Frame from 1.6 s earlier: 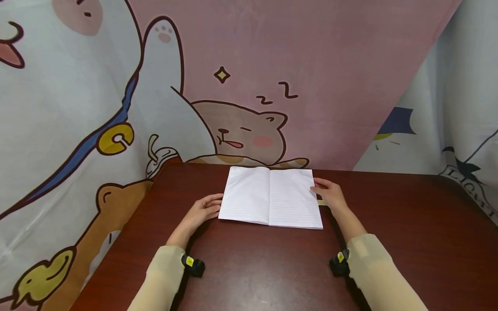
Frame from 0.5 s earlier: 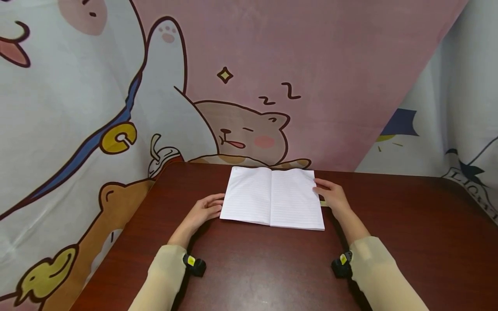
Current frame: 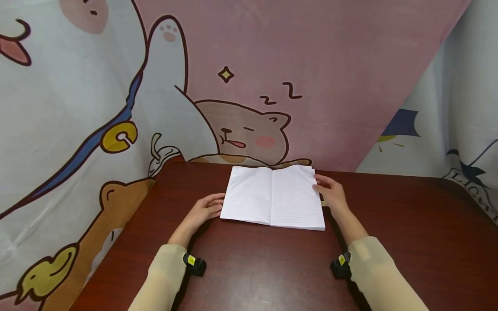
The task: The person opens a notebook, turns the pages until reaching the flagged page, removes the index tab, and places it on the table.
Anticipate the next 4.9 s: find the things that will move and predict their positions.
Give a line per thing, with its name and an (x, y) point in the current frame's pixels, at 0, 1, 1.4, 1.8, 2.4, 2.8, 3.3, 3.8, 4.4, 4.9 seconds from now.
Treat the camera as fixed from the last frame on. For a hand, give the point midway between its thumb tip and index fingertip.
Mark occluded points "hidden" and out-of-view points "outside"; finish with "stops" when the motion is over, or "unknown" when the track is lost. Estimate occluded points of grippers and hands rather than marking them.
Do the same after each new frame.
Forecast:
right hand: (321, 180) (310, 181) (309, 182) (306, 185) (301, 188) (295, 189) (284, 189) (277, 195) stops

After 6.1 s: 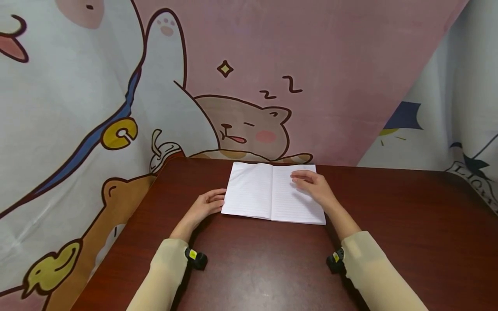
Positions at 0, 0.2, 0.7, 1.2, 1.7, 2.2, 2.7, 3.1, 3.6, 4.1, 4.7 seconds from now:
right hand: (298, 178) (301, 176) (307, 172) (312, 171) (316, 172) (319, 171) (322, 171) (323, 173) (323, 176) stops

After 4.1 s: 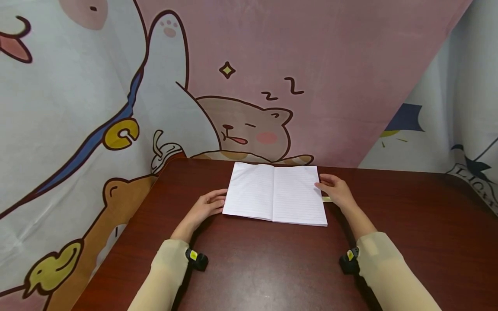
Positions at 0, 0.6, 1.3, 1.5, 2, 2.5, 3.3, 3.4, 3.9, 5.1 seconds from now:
right hand: (323, 180) (324, 181) (325, 178) (324, 178) (324, 177) (318, 177) (311, 181) (310, 181) (306, 184) (291, 180)

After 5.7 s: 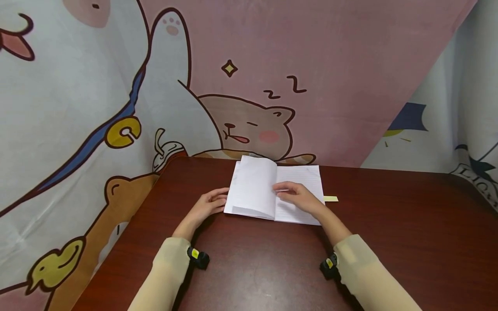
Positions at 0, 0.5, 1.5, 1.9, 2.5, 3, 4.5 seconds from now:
right hand: (281, 192) (277, 196) (287, 189) (294, 185) (304, 179) (315, 174) (327, 181)

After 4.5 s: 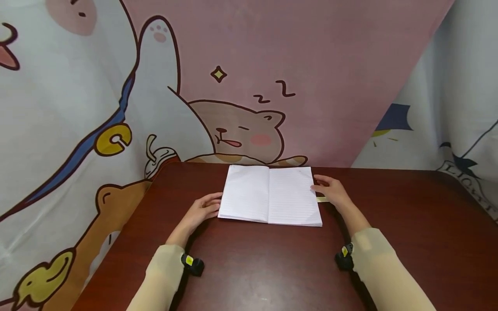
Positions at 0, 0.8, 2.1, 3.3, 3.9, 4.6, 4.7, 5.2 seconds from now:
right hand: (319, 182) (319, 180) (319, 182) (317, 182) (313, 180) (309, 184) stops

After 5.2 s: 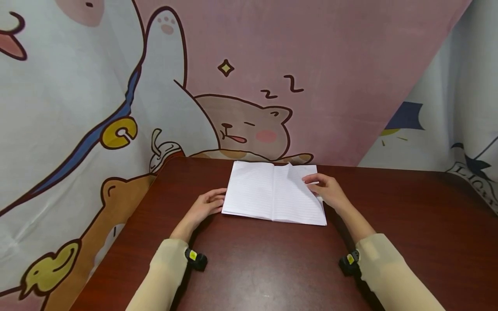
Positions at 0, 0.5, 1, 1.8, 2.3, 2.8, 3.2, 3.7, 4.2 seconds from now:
right hand: (312, 183) (309, 184) (305, 186) (300, 185) (298, 185) (293, 186) (291, 188) (288, 190) (282, 192)

